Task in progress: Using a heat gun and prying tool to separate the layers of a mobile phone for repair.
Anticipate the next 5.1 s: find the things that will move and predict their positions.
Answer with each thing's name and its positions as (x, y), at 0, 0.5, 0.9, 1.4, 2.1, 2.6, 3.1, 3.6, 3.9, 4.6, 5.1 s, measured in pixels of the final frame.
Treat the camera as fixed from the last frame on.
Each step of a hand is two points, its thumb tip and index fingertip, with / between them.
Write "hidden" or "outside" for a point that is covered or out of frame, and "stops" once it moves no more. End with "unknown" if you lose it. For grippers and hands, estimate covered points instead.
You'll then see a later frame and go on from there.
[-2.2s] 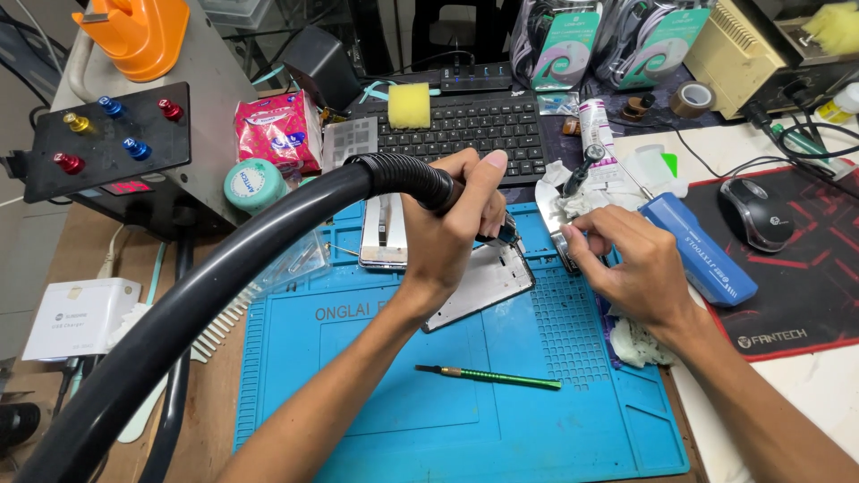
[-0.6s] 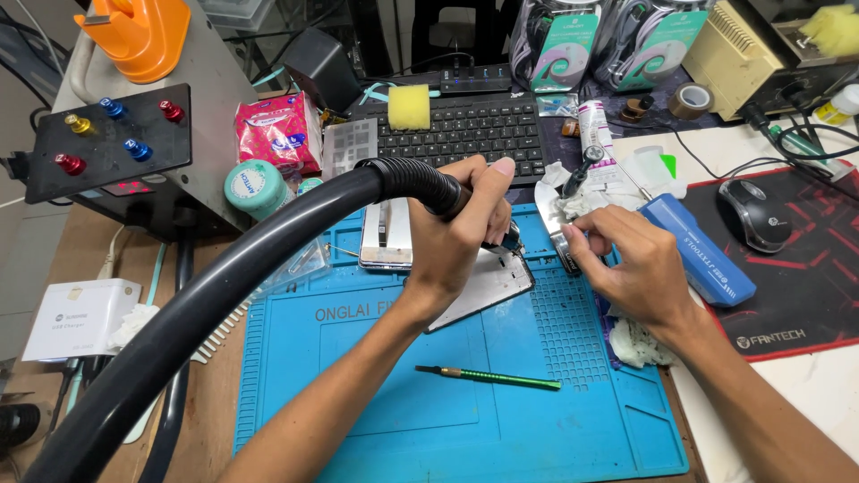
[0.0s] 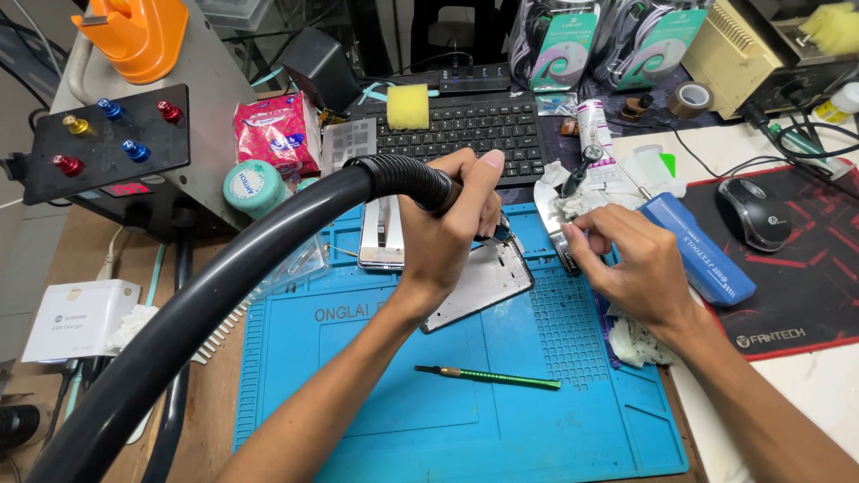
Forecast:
black heat gun with hose: (446, 193) (436, 206) (263, 275) outside outside (14, 192) (53, 192) (50, 212) stops
black-edged phone frame with silver plate: (478, 284) (478, 284) (478, 284) (478, 284) (478, 284) (478, 284) (478, 284) (478, 284) (467, 287) (465, 255) (484, 246)
blue rotary tool with metal rod: (698, 250) (698, 250) (698, 250) (698, 250) (698, 250) (698, 250) (698, 250) (698, 250) (698, 250) (698, 250) (684, 236)
left hand: (498, 153)/(488, 219) (494, 161)/(481, 229) (253, 204)/(330, 239) outside outside outside/(2, 209) (34, 240)/(98, 220) (89, 236)/(146, 223) (184, 223)/(213, 212) (484, 239)/(474, 212) (493, 220)/(494, 206)
right hand: (572, 226)/(576, 236) (572, 232)/(573, 246) (509, 332)/(522, 332) (272, 437)/(253, 419) outside/(239, 442) (272, 455)/(286, 407) (280, 472)/(285, 418) (388, 352)/(377, 301) (478, 322)/(467, 258) (471, 284)/(483, 225) (645, 233)/(682, 200)

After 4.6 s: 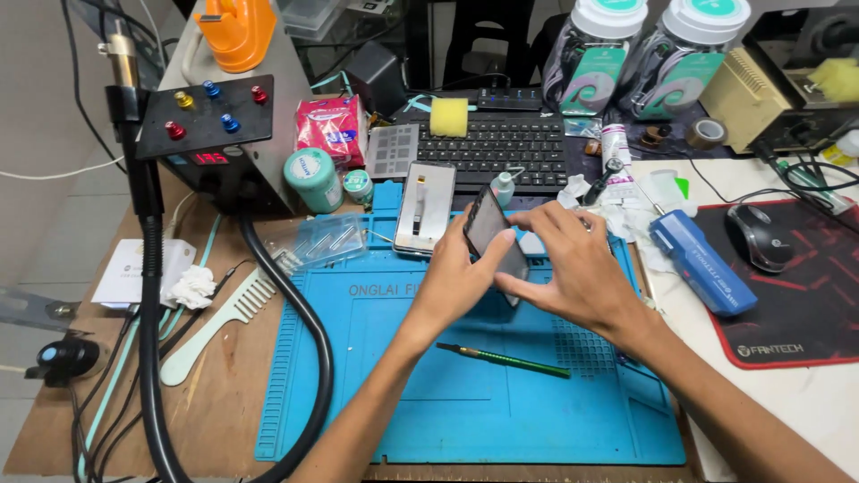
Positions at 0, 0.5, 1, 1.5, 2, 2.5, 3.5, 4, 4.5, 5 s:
black-edged phone frame with silver plate: (494, 241) (514, 235) (478, 222) (464, 215) stops
blue rotary tool with metal rod: (702, 263) (694, 250) (703, 224) (611, 275) (601, 283) stops
left hand: (512, 228)/(503, 208) (520, 216)/(521, 205) (441, 171)/(496, 186) (442, 169)/(473, 198) (461, 172)/(484, 173) (464, 173)/(486, 171) (462, 170)/(491, 198) (457, 168)/(488, 204) (453, 167)/(490, 191) (448, 167)/(485, 185)
right hand: (494, 273)/(509, 222) (657, 245)/(693, 219) (671, 227)/(705, 191) (584, 299)/(583, 250) (577, 307)/(575, 258) (576, 308)/(575, 258) stops

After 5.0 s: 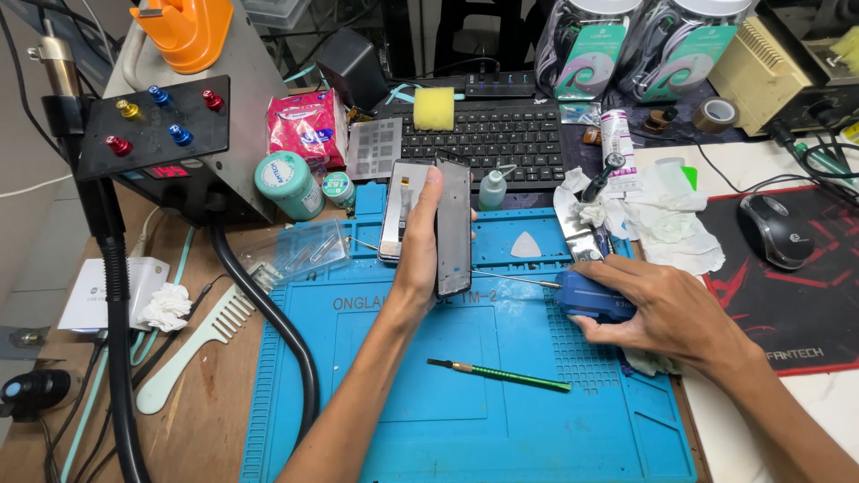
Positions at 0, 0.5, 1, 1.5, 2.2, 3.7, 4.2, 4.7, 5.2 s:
left hand: (431, 174)/(474, 189) (432, 174)/(478, 191) (426, 173)/(471, 182) (420, 173)/(469, 176) (416, 172)/(469, 171) (403, 178)/(455, 165) (406, 179)/(459, 159) (416, 183)/(460, 157) (417, 185)/(460, 163)

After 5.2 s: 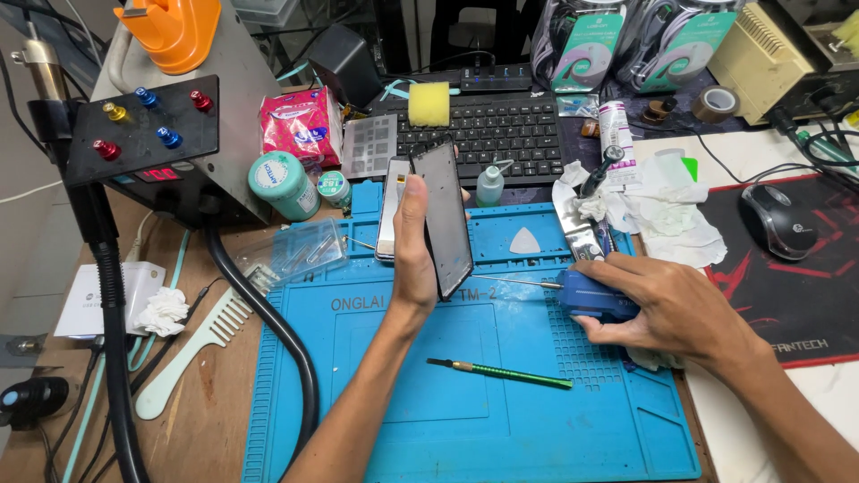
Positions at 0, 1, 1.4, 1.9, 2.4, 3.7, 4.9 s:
black-edged phone frame with silver plate: (444, 220) (508, 279) stops
blue rotary tool with metal rod: (605, 298) (643, 271) (638, 270) (629, 272) (643, 272) (657, 287) (705, 237)
left hand: (411, 183)/(455, 159) (499, 238)/(487, 214) (508, 236)/(508, 234) (493, 239)/(494, 244) (501, 238)/(501, 241) (505, 288)/(488, 291) (493, 232)/(472, 239)
right hand: (584, 319)/(579, 269) (615, 297)/(616, 242) (611, 295)/(617, 241) (599, 301)/(604, 241) (613, 299)/(612, 243) (633, 313)/(622, 260) (674, 263)/(693, 209)

